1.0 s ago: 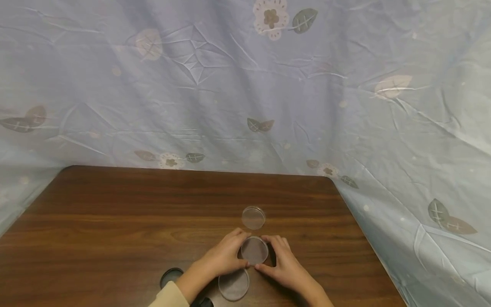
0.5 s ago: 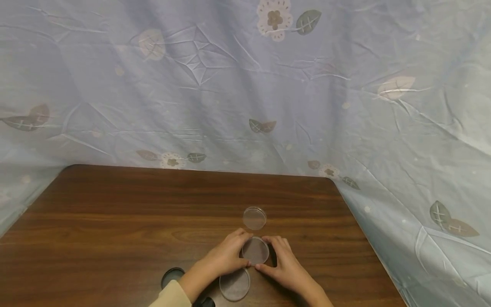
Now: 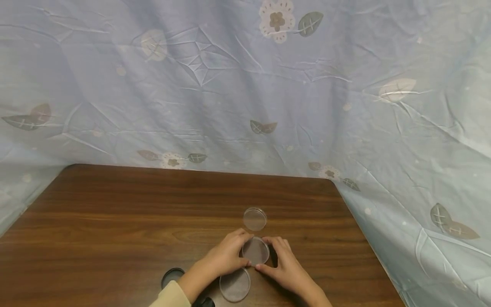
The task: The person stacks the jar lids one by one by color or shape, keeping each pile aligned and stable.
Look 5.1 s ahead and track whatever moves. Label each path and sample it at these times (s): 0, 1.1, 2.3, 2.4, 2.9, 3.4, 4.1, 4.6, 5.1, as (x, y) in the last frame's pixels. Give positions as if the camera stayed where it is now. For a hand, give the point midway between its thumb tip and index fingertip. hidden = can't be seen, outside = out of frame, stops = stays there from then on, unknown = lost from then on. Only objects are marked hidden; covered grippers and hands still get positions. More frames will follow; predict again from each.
clear round plastic lid: (255, 252) (246, 262) (237, 279) stops
left hand: (252, 250) (242, 260) (233, 277) stops
right hand: (258, 252) (248, 262) (239, 278) stops

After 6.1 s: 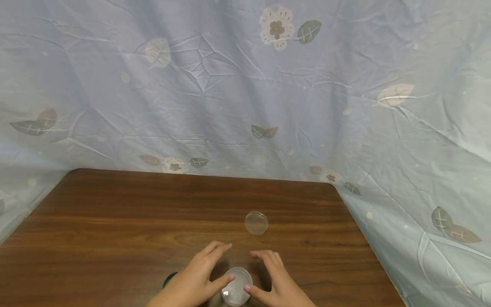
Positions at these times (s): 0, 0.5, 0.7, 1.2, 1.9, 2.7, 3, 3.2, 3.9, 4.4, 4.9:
left hand: (234, 259) (237, 229) (241, 223) (245, 219) (245, 220) (252, 220) stops
right hand: (247, 268) (257, 242) (260, 237) (262, 227) (261, 223) stops

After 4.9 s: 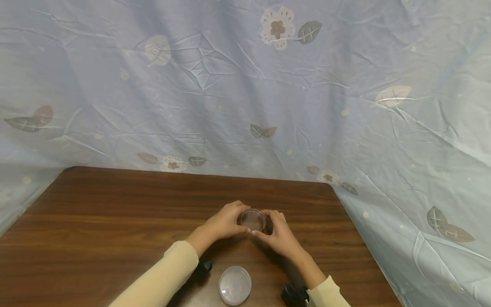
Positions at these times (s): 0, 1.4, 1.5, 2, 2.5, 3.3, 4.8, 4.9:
clear round plastic lid: (253, 221) (247, 234) (246, 237) (244, 248) (241, 260) (238, 274) (237, 282) (237, 282)
left hand: (249, 218) (243, 232) (242, 234) (240, 247) (237, 258) (235, 273) (235, 281) (236, 280)
right hand: (255, 222) (250, 236) (249, 238) (247, 250) (243, 261) (240, 276) (240, 283) (240, 283)

